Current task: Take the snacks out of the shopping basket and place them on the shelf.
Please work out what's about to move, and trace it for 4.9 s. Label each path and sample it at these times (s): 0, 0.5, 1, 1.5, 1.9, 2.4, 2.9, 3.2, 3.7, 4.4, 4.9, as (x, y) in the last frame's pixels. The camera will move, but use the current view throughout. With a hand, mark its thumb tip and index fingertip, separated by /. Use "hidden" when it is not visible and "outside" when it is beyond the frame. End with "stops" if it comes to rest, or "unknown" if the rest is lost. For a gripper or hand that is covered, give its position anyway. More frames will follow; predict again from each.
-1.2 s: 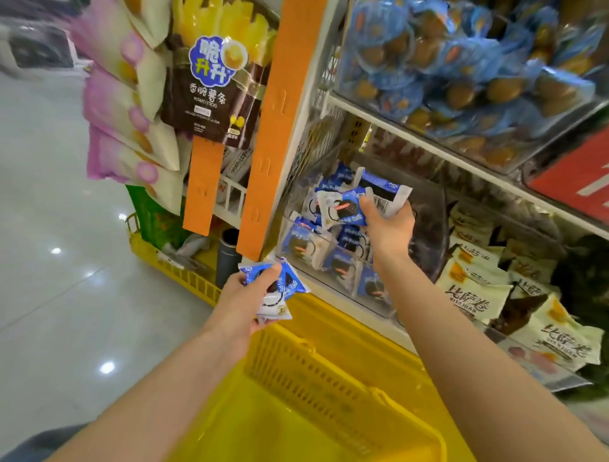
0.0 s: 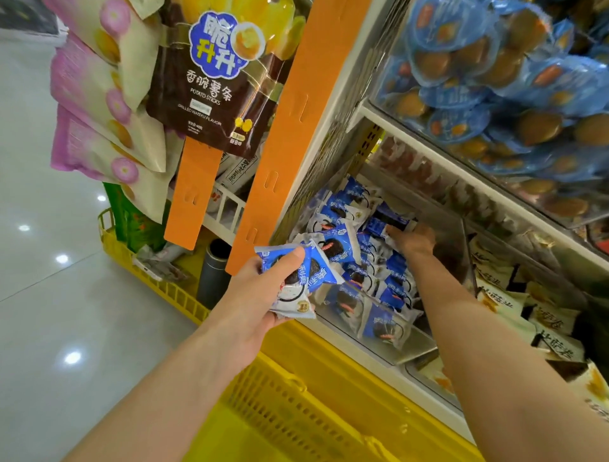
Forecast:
blue-and-white snack packet: (320, 269) (331, 264) (398, 234) (383, 233) hidden hidden hidden hidden hidden hidden hidden
blue-and-white snack packet: (288, 281) (295, 276) (307, 283) (313, 268) (331, 268) (402, 234) (376, 240) (382, 244) stops
left hand: (306, 256)/(301, 254) (312, 251)/(313, 249) (312, 264)/(319, 263) (317, 257)/(312, 252) (323, 261)/(320, 251) (341, 254)/(345, 235) (337, 266)/(342, 261) (338, 382)/(341, 375) outside outside outside
right hand: (387, 224)/(407, 231) (362, 205)/(354, 225) (401, 225)/(411, 233) (385, 230)/(397, 226) (373, 221)/(360, 227) (404, 235)/(413, 221) (387, 229)/(394, 218) (385, 414)/(372, 386) outside outside outside

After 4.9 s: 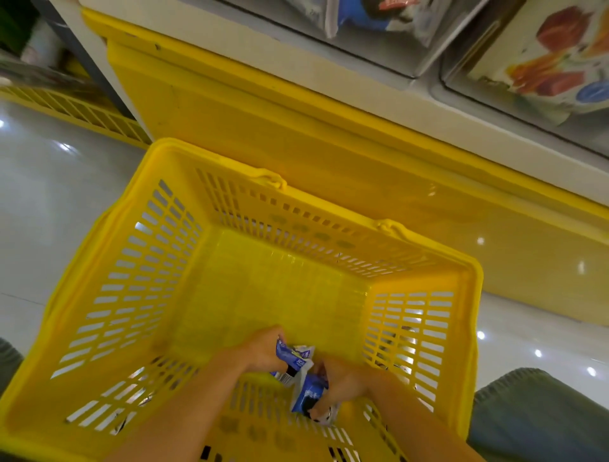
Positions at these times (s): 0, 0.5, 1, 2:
pair of blue-and-white snack packets: (293, 360) (266, 313) hidden hidden
pair of blue-and-white snack packets: (313, 395) (339, 320) outside hidden
left hand: (282, 365)/(287, 350) (261, 309)/(263, 287) unknown
right hand: (308, 409)/(305, 381) (327, 350)/(334, 302) unknown

